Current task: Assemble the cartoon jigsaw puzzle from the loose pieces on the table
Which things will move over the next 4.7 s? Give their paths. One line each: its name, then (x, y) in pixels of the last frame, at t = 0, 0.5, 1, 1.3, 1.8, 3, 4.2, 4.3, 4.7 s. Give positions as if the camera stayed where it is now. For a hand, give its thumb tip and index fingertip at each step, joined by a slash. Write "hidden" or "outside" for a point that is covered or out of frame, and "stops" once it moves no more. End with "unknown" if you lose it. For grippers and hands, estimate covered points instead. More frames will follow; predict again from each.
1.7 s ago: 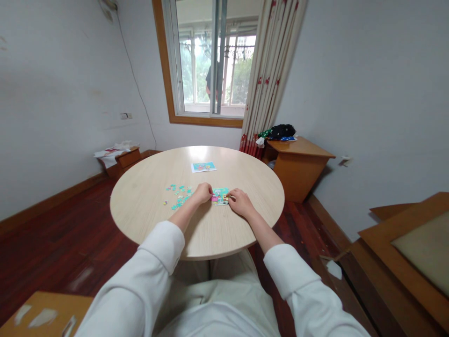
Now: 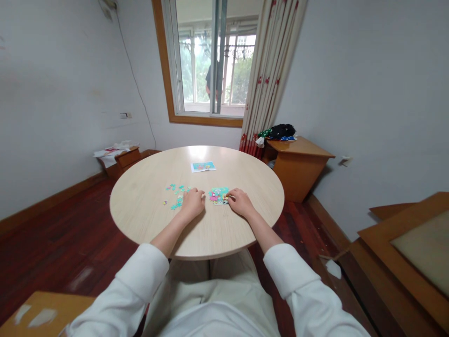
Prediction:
small dark-patterned puzzle piece: (165, 202) (165, 202) (165, 202) (165, 202) (168, 202) (201, 197) (210, 201) stops
left hand: (201, 197)/(204, 194) (203, 204)/(211, 205) (205, 206)/(210, 206) (197, 202)/(203, 200) (166, 204)/(169, 201) (201, 198)/(198, 197) (213, 203)/(210, 204) stops

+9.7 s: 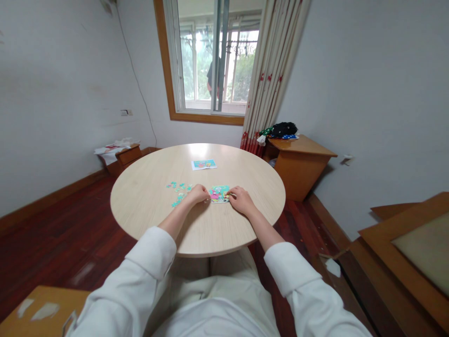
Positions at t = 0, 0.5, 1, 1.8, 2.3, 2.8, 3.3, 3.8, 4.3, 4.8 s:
left hand: (208, 199)/(208, 200) (209, 201)/(208, 201) (210, 199)/(207, 198) (195, 195)/(197, 196) (191, 197)/(193, 198) (186, 196)/(189, 196) (184, 195)/(186, 196) (176, 195)/(178, 195) unknown

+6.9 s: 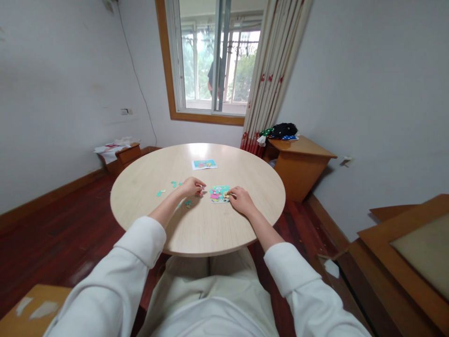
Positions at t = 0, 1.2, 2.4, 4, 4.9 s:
left hand: (205, 189)/(207, 188) (208, 193)/(208, 193) (208, 194)/(205, 190) (174, 187)/(174, 187) (164, 191)/(161, 190)

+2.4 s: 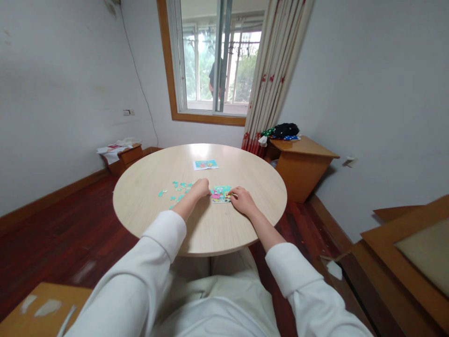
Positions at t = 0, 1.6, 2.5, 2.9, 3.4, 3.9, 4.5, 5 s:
teal puzzle piece: (161, 195) hidden (165, 192) (168, 194) (170, 194) (172, 194) (173, 197) (175, 194)
left hand: (210, 194)/(207, 190) (176, 188)/(176, 188) (166, 191)/(164, 191) (169, 196)/(168, 194) (170, 195)/(169, 195) (172, 195)/(170, 195) (172, 200)/(170, 197) (178, 196)/(173, 194)

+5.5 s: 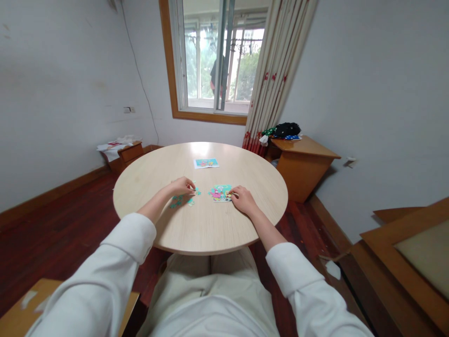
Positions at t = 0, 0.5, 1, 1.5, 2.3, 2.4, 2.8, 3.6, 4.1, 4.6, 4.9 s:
teal puzzle piece: (193, 190) (180, 184) (174, 183) (176, 188) (179, 196) (180, 196) (177, 194) hidden hidden hidden hidden
left hand: (197, 194)/(195, 191) (182, 187)/(181, 187) (170, 189)/(175, 183) unknown
right hand: (232, 195)/(228, 195) (233, 195)/(228, 195) (233, 195)/(229, 195) (233, 195)/(229, 195) (233, 195)/(229, 195) (234, 195)/(229, 195) (234, 195)/(229, 195) (235, 191)/(230, 189) (237, 182)/(233, 181) (231, 175)/(227, 175) (227, 175)/(224, 174)

